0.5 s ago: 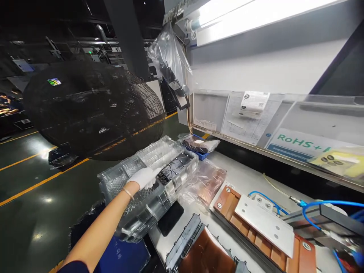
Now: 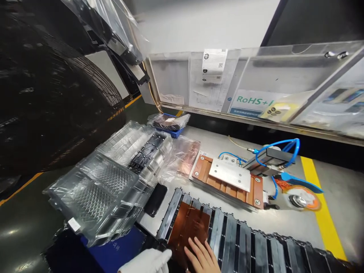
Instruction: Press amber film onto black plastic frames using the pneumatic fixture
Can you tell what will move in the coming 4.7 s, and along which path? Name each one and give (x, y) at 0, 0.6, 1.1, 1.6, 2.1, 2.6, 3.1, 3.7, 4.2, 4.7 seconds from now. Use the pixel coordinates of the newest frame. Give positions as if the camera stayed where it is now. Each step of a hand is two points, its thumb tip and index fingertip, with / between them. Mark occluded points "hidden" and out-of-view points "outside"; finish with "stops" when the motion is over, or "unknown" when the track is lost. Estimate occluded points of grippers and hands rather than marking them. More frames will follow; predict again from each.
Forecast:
amber film sheet: (189, 231) (238, 226) (238, 231) (235, 240) (246, 232) outside (262, 244) (243, 183) (235, 165) (235, 165)
left hand: (173, 248)/outside (217, 246)/(221, 242) (226, 260)/(227, 269) outside (236, 271)/outside (203, 230)/(195, 235) (229, 234)/(233, 233) (216, 180)/(211, 185) (215, 165)/(210, 167) (214, 165)/(209, 166)
right hand: (184, 262)/(183, 246) (220, 255)/(215, 238) (230, 255)/(222, 237) (234, 257)/(226, 248) (261, 249)/(247, 239) outside (247, 237)/(243, 240) (263, 205)/(256, 214) (249, 177)/(253, 187) (247, 175)/(251, 184)

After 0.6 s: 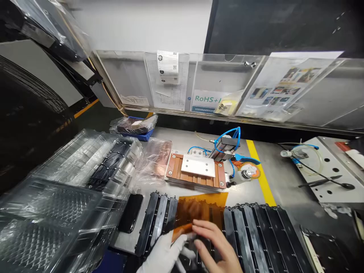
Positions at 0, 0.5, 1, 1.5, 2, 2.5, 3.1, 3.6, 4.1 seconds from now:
amber film sheet: (199, 215) (199, 219) (198, 228) (206, 218) (278, 233) (219, 223) (204, 173) (199, 158) (200, 158)
left hand: (191, 238)/(196, 232) (201, 248)/(203, 256) (206, 257)/(207, 269) (209, 254)/outside (180, 228)/(174, 236) (201, 223)/(204, 220) (186, 176)/(183, 182) (185, 162)/(181, 165) (185, 162)/(181, 164)
right hand: (195, 246)/(188, 232) (202, 242)/(194, 229) (206, 242)/(199, 237) (224, 225)/(215, 221) (296, 225)/(290, 222) (214, 219)/(213, 223) (224, 187)/(221, 196) (213, 166)/(217, 174) (212, 165)/(216, 171)

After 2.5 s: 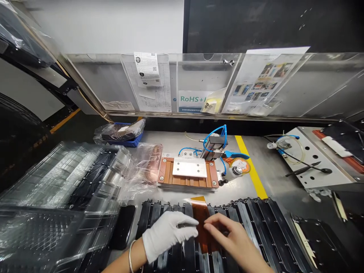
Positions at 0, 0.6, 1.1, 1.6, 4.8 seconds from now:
amber film sheet: (206, 234) (191, 179) (188, 161) (188, 161) hidden
left hand: (194, 230)/(197, 226) (175, 181)/(173, 188) (176, 165)/(172, 169) (175, 165)/(171, 168) (196, 180)/(197, 174)
right hand: (206, 224)/(206, 228) (214, 187)/(213, 197) (204, 166)/(209, 174) (202, 165)/(207, 171) unknown

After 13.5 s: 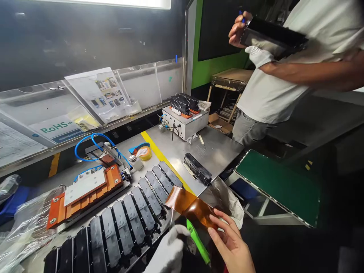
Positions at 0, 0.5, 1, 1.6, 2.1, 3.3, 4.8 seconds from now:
amber film sheet: (192, 208) (183, 219) (185, 227) (182, 225) (184, 226) (194, 219) (325, 260)
clear backing liner: hidden hidden hidden hidden hidden (194, 238) (226, 196)
left hand: (180, 238)/(187, 239) (194, 231)/(191, 229) (210, 231)/(200, 225) (206, 227)/(196, 222) (209, 229)/(198, 223) (197, 256)/(195, 260) (214, 208)/(214, 203)
right hand: (213, 230)/(209, 219) (204, 240)/(200, 225) (207, 230)/(203, 226) (207, 226)/(202, 224) (209, 223)/(202, 223) (218, 226)/(216, 232) (330, 253)/(325, 254)

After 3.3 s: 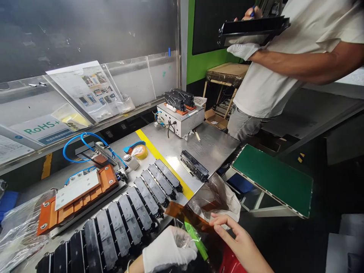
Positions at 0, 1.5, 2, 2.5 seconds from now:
amber film sheet: (191, 218) (318, 250) (267, 235) (265, 239)
clear backing liner: (191, 237) (223, 192) (227, 193) (227, 193)
left hand: (194, 255)/(192, 259) (211, 205)/(211, 200) unknown
right hand: (215, 224)/(213, 229) (323, 243)/(318, 244) (294, 250)/(289, 250) (285, 240)/(278, 241)

